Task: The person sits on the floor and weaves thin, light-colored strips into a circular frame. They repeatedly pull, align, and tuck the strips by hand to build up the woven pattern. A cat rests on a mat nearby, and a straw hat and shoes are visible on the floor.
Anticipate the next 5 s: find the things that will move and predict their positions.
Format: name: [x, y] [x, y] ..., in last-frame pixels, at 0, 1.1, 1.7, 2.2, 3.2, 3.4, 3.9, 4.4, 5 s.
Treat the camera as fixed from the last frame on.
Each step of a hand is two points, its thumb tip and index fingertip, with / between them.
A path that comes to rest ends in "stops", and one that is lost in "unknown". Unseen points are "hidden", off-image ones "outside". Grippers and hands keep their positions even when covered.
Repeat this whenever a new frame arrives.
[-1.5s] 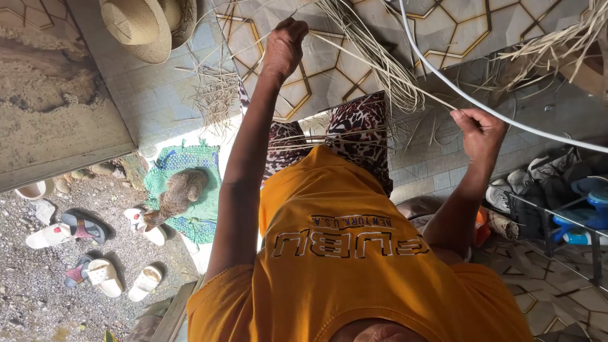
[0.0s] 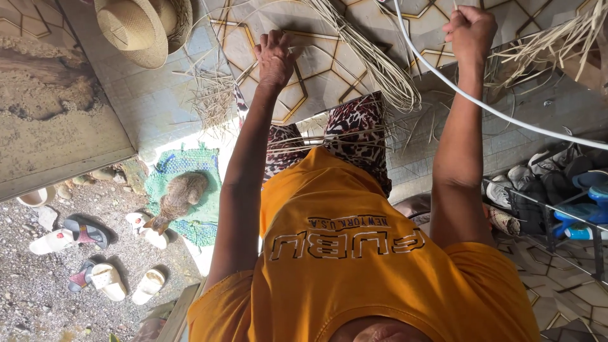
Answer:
thin pale straw strip: hidden [330, 70] [326, 55] [318, 60] [263, 69] [264, 70] [298, 90] [308, 90] [331, 97]
left hand: [304, 50]/[292, 39] [317, 69]/[309, 74] [236, 46]/[232, 57] [147, 56]/[148, 64] [316, 91]/[317, 97] [313, 90]/[314, 96] [218, 67]/[223, 68] [260, 79]/[258, 84] [256, 116]/[253, 111]
right hand: [457, 12]/[449, 10] [350, 74]/[350, 71] [425, 77]/[424, 65] [481, 81]/[480, 70] [323, 92]/[325, 89] [322, 98]/[324, 96] [375, 107]/[376, 107] [363, 110]/[366, 111] [412, 86]/[410, 86]

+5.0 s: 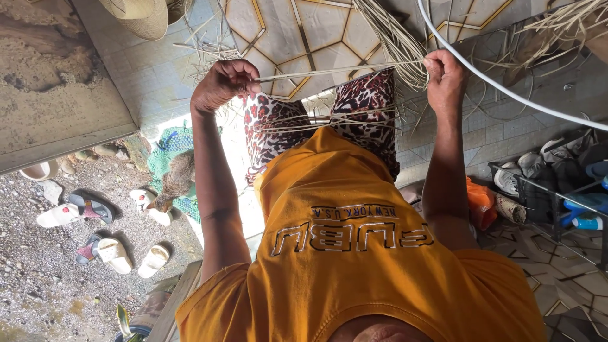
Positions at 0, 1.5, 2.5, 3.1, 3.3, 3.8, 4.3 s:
thin pale straw strip: hidden hidden hidden hidden [394, 63] [415, 51] hidden
bundle of pale straw strips: [391, 36] [382, 22] [377, 34] [373, 39] [371, 39] [368, 34] [366, 34]
left hand: [260, 89]/[256, 83] [313, 51]/[312, 47] [314, 44]/[347, 3] [311, 31]/outside [315, 29]/outside [320, 23]/outside [333, 30]/outside
right hand: [429, 59]/[427, 60] [360, 11]/outside [407, 68]/[421, 79] [414, 71]/[418, 63] [410, 79]/[416, 77] [468, 89]/[471, 88] unknown

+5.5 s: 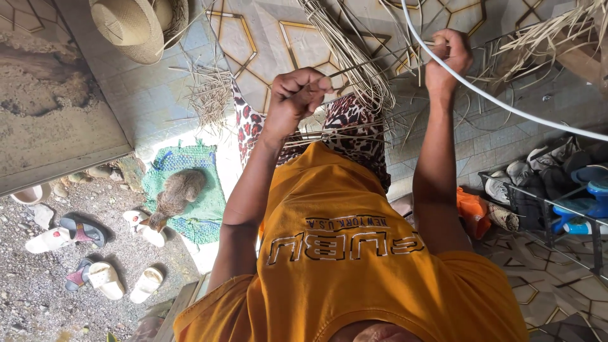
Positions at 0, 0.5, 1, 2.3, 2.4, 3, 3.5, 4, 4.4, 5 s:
thin pale straw strip: [378, 58] [316, 73] [286, 82] [140, 33] [146, 15] [262, 80] [278, 77] [211, 57] [291, 55] [248, 78]
left hand: [322, 84]/[330, 90] [307, 89]/[316, 93] [281, 86]/[291, 92] outside [13, 186]/[5, 180] [303, 116]/[300, 116] [182, 129]/[184, 137] [59, 143]/[54, 137] [325, 93]/[330, 89] [318, 90]/[318, 83]
right hand: [445, 42]/[437, 37] [334, 70]/[326, 62] [295, 71]/[279, 72] [447, 37]/[438, 34] [439, 47]/[431, 41] [307, 98]/[300, 100] [371, 42]/[363, 43] [460, 48]/[452, 40] [342, 80]/[332, 72] [328, 82]/[321, 81]

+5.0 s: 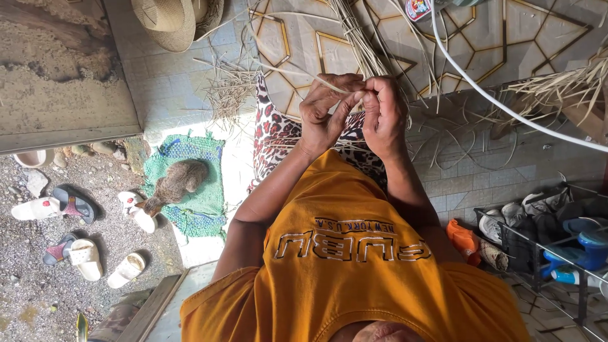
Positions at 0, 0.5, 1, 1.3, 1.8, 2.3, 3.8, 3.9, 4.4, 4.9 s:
thin pale straw strip: [299, 74] [241, 91] [283, 87] [243, 88] [274, 93] [280, 83] [333, 120] [342, 110] [338, 121] [346, 91]
left hand: [364, 95]/[367, 89] [292, 101]/[298, 100] [62, 118]/[62, 113] [313, 85]/[319, 85] [328, 102]/[335, 100] [145, 82]/[146, 81] [327, 122]/[330, 127] [331, 127]/[335, 134] [323, 124]/[329, 124] [291, 112]/[296, 112]
right hand: [373, 91]/[365, 89] [413, 69]/[409, 67] [509, 68]/[505, 61] [423, 68]/[414, 50] [347, 96]/[345, 94] [427, 79]/[422, 76] [345, 106]/[332, 109] [366, 89]/[351, 91] [354, 122]/[349, 118] [431, 77]/[434, 70]

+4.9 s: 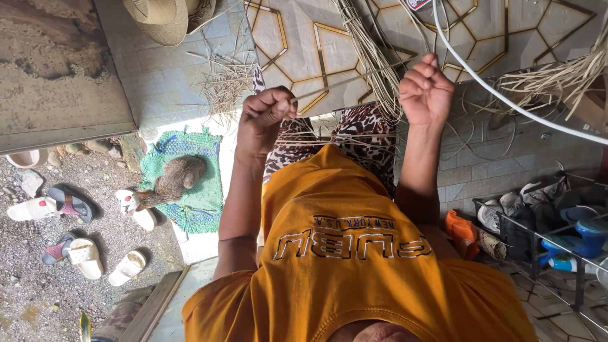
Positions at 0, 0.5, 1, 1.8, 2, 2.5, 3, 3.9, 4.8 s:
thin pale straw strip: [342, 84] [317, 89] [346, 84] [335, 56] [331, 56] [320, 54] [352, 68] [375, 107] [375, 50]
left hand: [286, 106]/[291, 106] [82, 90]/[78, 86] [308, 61]/[305, 59] [312, 10]/[304, 26] [303, 6]/[298, 21] [242, 9]/[235, 12] [212, 55]/[216, 58] [320, 111]/[322, 105] [273, 76]/[269, 75]
right hand: [429, 67]/[432, 60] [540, 108]/[545, 99] [388, 69]/[387, 64] [359, 95]/[357, 99] [356, 99]/[354, 102] [376, 88]/[378, 92] [489, 97]/[484, 92] [323, 114]/[319, 106] [502, 56]/[494, 55]

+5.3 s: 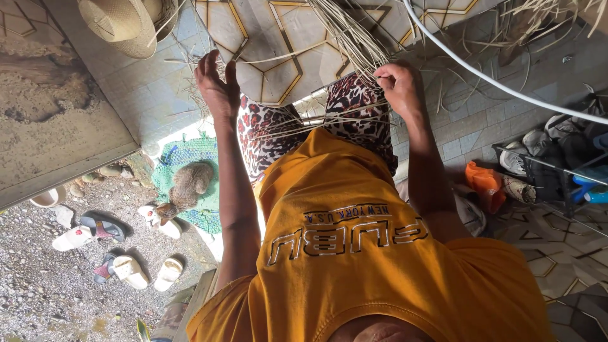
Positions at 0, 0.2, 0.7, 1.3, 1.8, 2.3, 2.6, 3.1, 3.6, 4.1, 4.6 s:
thin pale straw strip: [309, 48] [309, 48] [309, 48] [309, 48] [309, 48] [307, 53] [314, 53] [374, 69] [362, 58] [367, 67] [367, 57]
left hand: [230, 62]/[218, 51] [271, 74]/[270, 67] [285, 71]/[284, 57] [325, 107]/[332, 104] [274, 71]/[272, 60] [243, 76]/[244, 66] [260, 77]/[261, 80] [318, 90]/[319, 87] [303, 86]/[304, 84] [303, 88]/[304, 86] [309, 94]/[310, 93]
right hand: [381, 80]/[376, 76] [377, 86]/[375, 84] [356, 103]/[351, 101] [349, 114]/[351, 114] [355, 103]/[354, 101] [370, 87]/[368, 82] [380, 74]/[379, 72] [337, 87]/[330, 75] [323, 91]/[322, 86] [321, 100]/[317, 91] [313, 91]/[312, 86]

